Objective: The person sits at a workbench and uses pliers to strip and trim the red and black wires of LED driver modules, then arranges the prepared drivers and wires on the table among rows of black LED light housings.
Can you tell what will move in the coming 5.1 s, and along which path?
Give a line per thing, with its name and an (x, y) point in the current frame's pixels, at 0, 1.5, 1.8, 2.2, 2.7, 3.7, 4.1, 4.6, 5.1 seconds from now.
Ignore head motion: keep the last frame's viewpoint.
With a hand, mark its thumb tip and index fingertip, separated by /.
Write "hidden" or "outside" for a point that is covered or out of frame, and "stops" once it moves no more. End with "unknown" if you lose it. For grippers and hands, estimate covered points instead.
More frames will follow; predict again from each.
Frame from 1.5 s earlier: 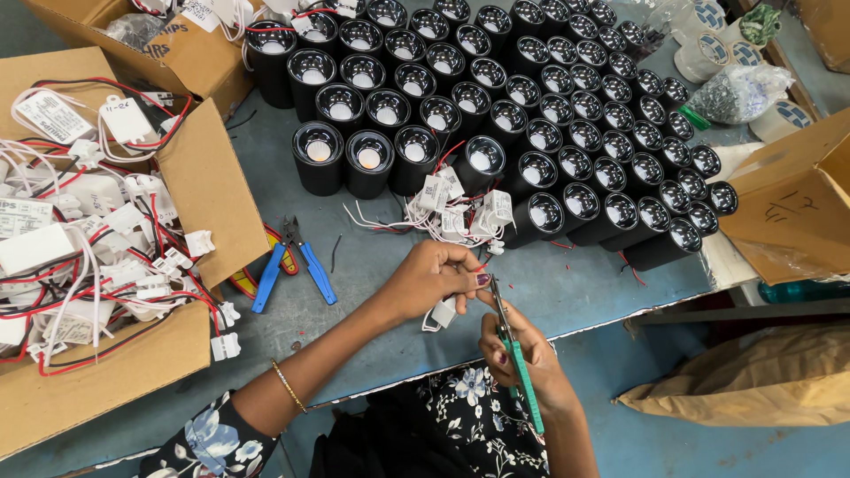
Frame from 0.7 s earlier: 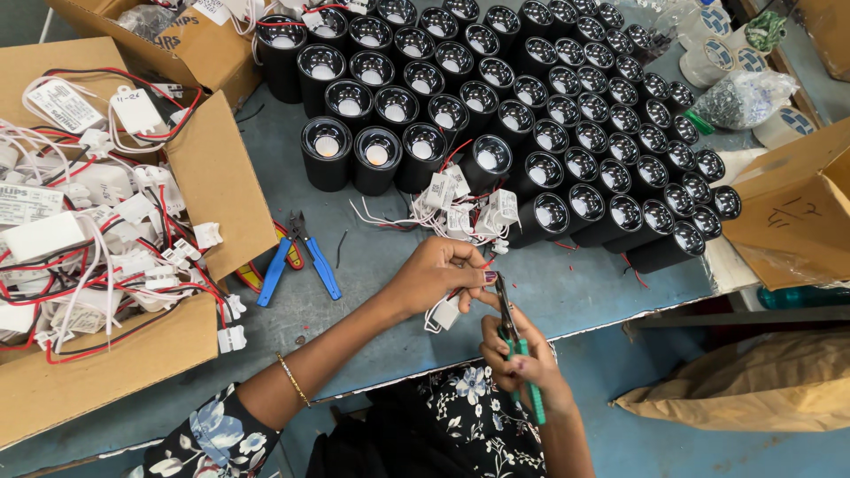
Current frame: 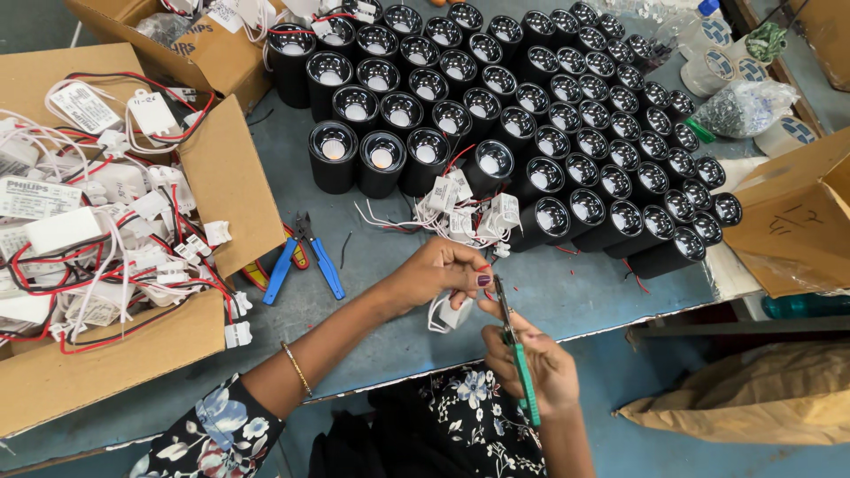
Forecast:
right hand: (527, 339)/(485, 304) (473, 389)/(501, 297) (478, 377)/(502, 296) (508, 345)/(503, 295) (536, 358)/(490, 291) (505, 354)/(486, 297) (517, 340)/(491, 299) (503, 347)/(493, 294) (532, 324)/(491, 296)

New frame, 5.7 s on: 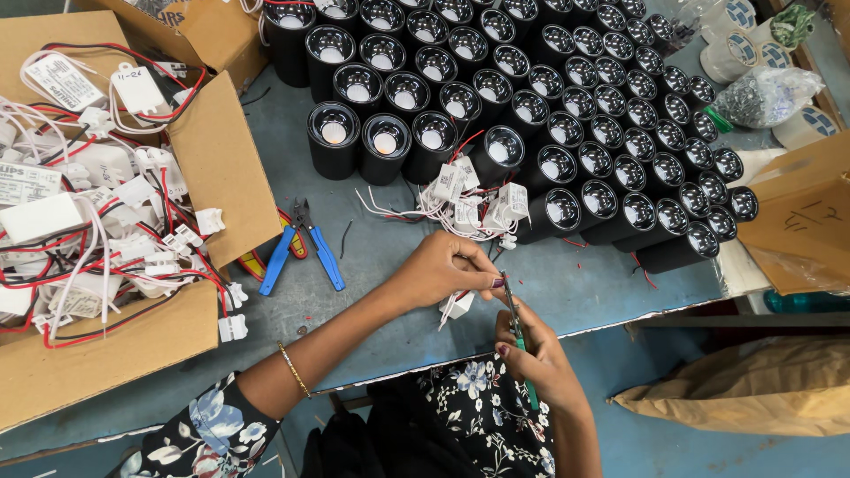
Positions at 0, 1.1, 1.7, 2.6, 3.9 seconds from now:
green-handled wire stripper pliers: (521, 341) (530, 343) (534, 342) (524, 339) (571, 296)
left hand: (494, 282)/(496, 280) (490, 277)/(497, 282) (498, 274)/(498, 283) (496, 273)/(493, 283) (490, 266)/(500, 260)
right hand: (503, 351)/(494, 290) (510, 363)/(500, 287) (520, 343)/(499, 285) (515, 348)/(497, 285) (564, 300)/(570, 272)

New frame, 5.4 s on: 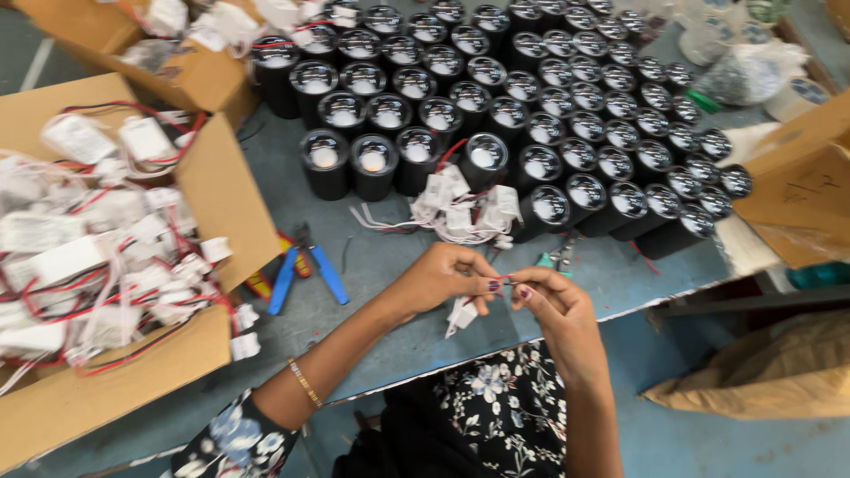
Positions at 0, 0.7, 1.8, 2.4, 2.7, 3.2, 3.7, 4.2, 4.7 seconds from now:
small white LED driver with wires: (462, 313) (471, 271) (410, 288) (383, 280) (393, 287) (415, 296) (418, 291) (425, 281) (424, 264)
small white wire connector: (503, 242) (503, 242) (486, 254) (448, 262) (449, 260) (470, 265) (478, 262) (497, 254) (475, 270)
left hand: (491, 287)/(496, 286) (480, 241)/(488, 233) (429, 256)/(439, 256) (404, 252)/(407, 249) (421, 259)/(424, 254) (444, 269)/(443, 268) (441, 260)/(442, 259) (441, 254)/(440, 244) (450, 274)/(446, 272)
right hand: (523, 293)/(514, 282) (407, 316)/(405, 305) (472, 260)/(486, 244) (433, 264)/(430, 247) (445, 262)/(432, 253) (465, 265)/(456, 258) (471, 268)/(466, 254) (491, 261)/(490, 242) (470, 279)/(466, 262)

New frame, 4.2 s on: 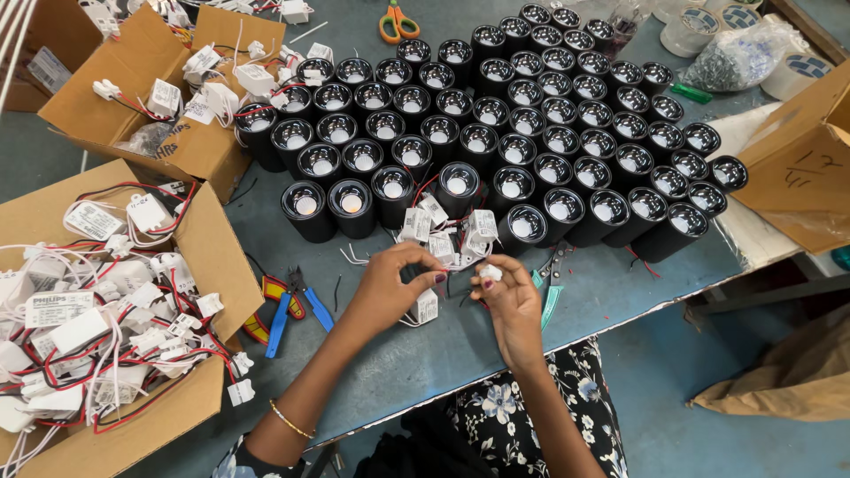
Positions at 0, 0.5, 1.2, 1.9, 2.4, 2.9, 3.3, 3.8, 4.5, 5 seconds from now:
small white LED driver with wires: (425, 307) (423, 290) hidden hidden hidden hidden hidden hidden hidden (364, 130)
small white wire connector: (490, 274) (471, 292) (473, 291) (474, 289) (473, 287) (473, 288) (471, 291) (471, 295) (484, 284) (380, 58)
left hand: (438, 278)/(436, 269) (448, 297)/(445, 295) (445, 295)/(441, 294) (456, 296)/(449, 295) (455, 293)/(451, 291) (451, 287)/(453, 288) (449, 290)/(451, 286) (456, 296)/(451, 293) (468, 282)/(465, 284) (443, 236)/(459, 245)
right hand: (488, 280)/(487, 261) (470, 300)/(466, 283) (473, 299)/(469, 284) (472, 297)/(470, 282) (475, 295)/(470, 281) (476, 294)/(471, 281) (476, 293)/(468, 284) (471, 298)/(467, 288) (490, 285)/(481, 273) (381, 60)/(376, 55)

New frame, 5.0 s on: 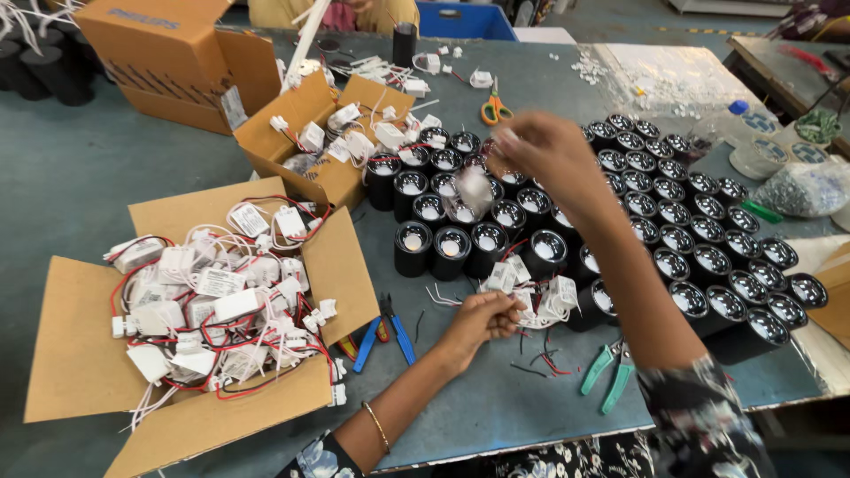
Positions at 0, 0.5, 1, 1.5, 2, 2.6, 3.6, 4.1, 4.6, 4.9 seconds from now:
small white LED driver with wires: hidden hidden (517, 306) (527, 311) (558, 311) (578, 338) (477, 350) (475, 353) (468, 367) (467, 367)
left hand: (508, 297)/(521, 309) (503, 290)/(517, 302) (496, 310)/(500, 297) (516, 318)/(510, 310) (490, 288)/(486, 273) (520, 318)/(543, 340) (506, 313)/(516, 310) (505, 317)/(510, 313) (508, 337)/(511, 338) (508, 336)/(513, 340)
right hand: (503, 138)/(496, 134) (446, 169)/(436, 165) (529, 325)/(531, 299) (549, 322)/(551, 314) (606, 300)/(594, 299) (668, 347)/(642, 364) (526, 337)/(527, 316) (546, 353)/(537, 330) (548, 342)/(546, 316) (552, 342)/(561, 317)

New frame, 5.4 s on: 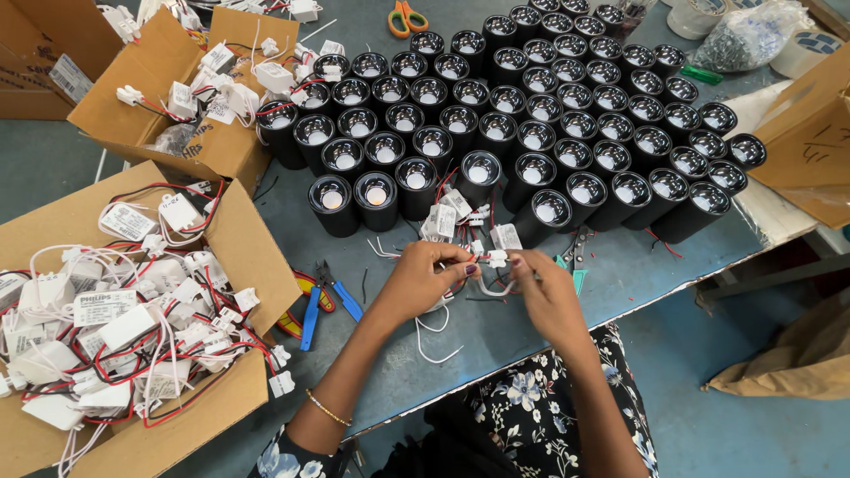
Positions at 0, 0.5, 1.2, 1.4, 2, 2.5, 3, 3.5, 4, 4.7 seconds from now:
small white LED driver with wires: (436, 304) (429, 314) (445, 293) (446, 288) (429, 313) (408, 269) (409, 266) (412, 267) (414, 266) (499, 249)
small white wire connector: (497, 258) (504, 263) (526, 251) (537, 247) (511, 272) (501, 277) (503, 282) (501, 287) (503, 289) (538, 188)
left hand: (468, 270)/(473, 272) (480, 282)/(481, 285) (468, 257)/(474, 254) (466, 255)/(467, 247) (478, 281)/(482, 281) (478, 286)/(478, 287) (481, 290)/(483, 293) (481, 295)/(485, 294) (486, 298)/(484, 296) (456, 221)/(471, 227)
right hand: (513, 259)/(502, 253) (501, 263)/(492, 259) (522, 257)/(513, 245) (534, 252)/(526, 238) (512, 282)/(507, 265) (500, 286)/(493, 271) (507, 283)/(494, 278) (500, 293)/(492, 285) (501, 295)/(493, 287) (549, 182)/(530, 178)

